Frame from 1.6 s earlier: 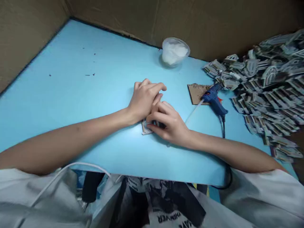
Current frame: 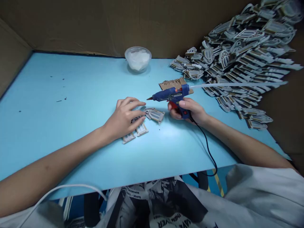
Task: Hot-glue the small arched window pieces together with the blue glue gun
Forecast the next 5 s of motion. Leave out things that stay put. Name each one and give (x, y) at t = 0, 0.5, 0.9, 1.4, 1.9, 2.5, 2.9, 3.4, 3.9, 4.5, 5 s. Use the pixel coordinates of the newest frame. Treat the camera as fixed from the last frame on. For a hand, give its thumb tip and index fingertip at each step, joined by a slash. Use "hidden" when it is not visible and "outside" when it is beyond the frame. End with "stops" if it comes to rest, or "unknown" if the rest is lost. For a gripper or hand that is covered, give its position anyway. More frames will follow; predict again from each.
blue hot glue gun: (175, 97) (175, 99) (171, 106) (175, 95) (175, 96) (175, 96) (175, 96) (176, 95) (170, 107) (165, 107) (166, 107)
small arched window piece: (155, 115) (157, 118) (152, 121) (154, 120) (154, 122) (154, 123) (154, 121) (153, 121) (148, 116) stops
left hand: (145, 116)/(145, 115) (145, 122)/(153, 117) (146, 120)/(145, 114) (147, 128)/(153, 122) (147, 131)/(154, 124) (147, 130)/(154, 122) (147, 127)/(152, 121) (145, 122)/(150, 118) (143, 116)/(142, 112) (144, 114)/(143, 111) (143, 114)/(143, 111)
right hand: (176, 103)/(170, 110) (169, 103)/(169, 110) (166, 117)/(172, 118) (171, 100)/(172, 107) (171, 100)/(171, 107) (171, 100)/(171, 107) (172, 100)/(171, 107) (173, 99)/(172, 106) (166, 116)/(170, 118) (160, 112)/(170, 118) (161, 112)/(174, 116)

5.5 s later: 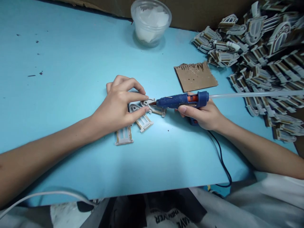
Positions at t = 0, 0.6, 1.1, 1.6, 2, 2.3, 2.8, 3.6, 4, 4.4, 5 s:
blue hot glue gun: (184, 101) (185, 99) (192, 104) (181, 113) (180, 113) (180, 112) (190, 100) (186, 115) (178, 115) (178, 116) (182, 117)
small arched window piece: (155, 108) (155, 107) (164, 95) stops
small arched window piece: (142, 118) (142, 118) (142, 118) (151, 118) (151, 118) (151, 118) (152, 117) (156, 105) stops
small arched window piece: (124, 135) (124, 135) (124, 135) (124, 135) (124, 135) (124, 135) (124, 135) (144, 123) (147, 120) stops
left hand: (149, 108)/(150, 102) (149, 107)/(149, 101) (136, 110)/(141, 105) (144, 117)/(140, 113) (145, 117)/(142, 113) (145, 117)/(142, 113) (147, 120)/(143, 114) (145, 133)/(143, 115) (148, 129)/(142, 113) stops
right hand: (175, 108)/(187, 114) (177, 104)/(175, 113) (185, 111)/(182, 118) (171, 120)/(187, 126) (170, 120)/(188, 126) (170, 118)/(186, 123) (186, 107)/(180, 119) (179, 125)/(184, 126) (168, 123)/(186, 127) (169, 123)/(188, 127) (172, 128)/(172, 128)

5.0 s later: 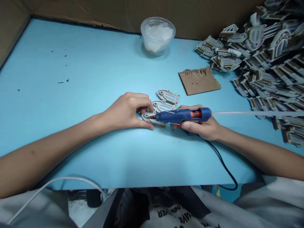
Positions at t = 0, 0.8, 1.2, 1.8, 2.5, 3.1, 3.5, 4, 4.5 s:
blue hot glue gun: (185, 117) (200, 102) (188, 113) (183, 115) (185, 115) (195, 99) (200, 97) (200, 97) (187, 105)
small arched window piece: (168, 98) (168, 98) (168, 98) (168, 98) (168, 98) (168, 94) (175, 92) stops
small arched window piece: (162, 106) (162, 106) (162, 106) (162, 106) (162, 106) (162, 106) (157, 102) (155, 104) (155, 112)
small arched window piece: (154, 120) (153, 133) (158, 125) (159, 123) (159, 124) (153, 131) stops
left hand: (154, 128)/(150, 114) (147, 126)/(152, 122) (151, 134)/(153, 117) (154, 133)/(150, 117) (154, 133)/(149, 117) (155, 111)/(145, 108) (154, 113)/(153, 100) (155, 110)/(152, 103) (146, 111)/(155, 100)
right hand: (176, 125)/(176, 126) (198, 105)/(189, 117) (181, 121)/(187, 125) (175, 122)/(189, 126) (179, 120)/(179, 127) (187, 101)/(183, 111) (195, 100)/(186, 112) (196, 99)/(185, 110) (181, 110)/(179, 120)

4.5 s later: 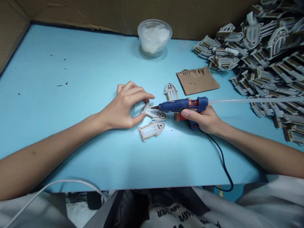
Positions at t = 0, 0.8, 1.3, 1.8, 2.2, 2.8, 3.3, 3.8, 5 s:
blue hot glue gun: (185, 106) (179, 108) (180, 108) (179, 108) (186, 110) (195, 90) (193, 91) (184, 108) (178, 109)
small arched window piece: (171, 93) (171, 93) (171, 93) (171, 93) (171, 93) (164, 99) (161, 103) (153, 116) (155, 116)
small arched window piece: (154, 113) (155, 114) (156, 114) (156, 114) (157, 114) (149, 96) stops
left hand: (145, 112)/(153, 101) (147, 112)/(154, 102) (147, 113)/(153, 102) (147, 113)/(154, 103) (149, 114)/(154, 102) (151, 109)/(158, 95) (151, 112)/(152, 110) (146, 118)/(150, 110) (148, 118)/(151, 113)
right hand: (179, 111)/(177, 120) (171, 113)/(186, 121) (172, 114)/(186, 121) (172, 114)/(184, 122) (180, 118)/(174, 119) (189, 94)/(179, 98) (186, 96)/(177, 99) (179, 115)/(179, 120) (170, 114)/(181, 122)

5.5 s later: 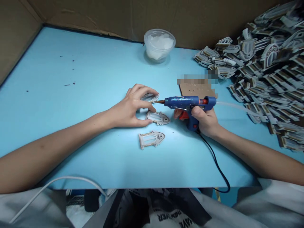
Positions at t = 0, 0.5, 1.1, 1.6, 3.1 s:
blue hot glue gun: (191, 104) (212, 85) (211, 89) stops
small arched window piece: (158, 118) (147, 92) (150, 97) hidden hidden
small arched window piece: (152, 139) (152, 139) (146, 135) (146, 101) hidden
left hand: (152, 120)/(154, 114) (143, 98)/(140, 93) (146, 105)/(149, 84) (146, 108)/(149, 83) (146, 108)/(155, 93)
right hand: (188, 109)/(177, 116) (203, 91)/(214, 89) (153, 139)/(144, 130) (152, 104)/(142, 95) outside

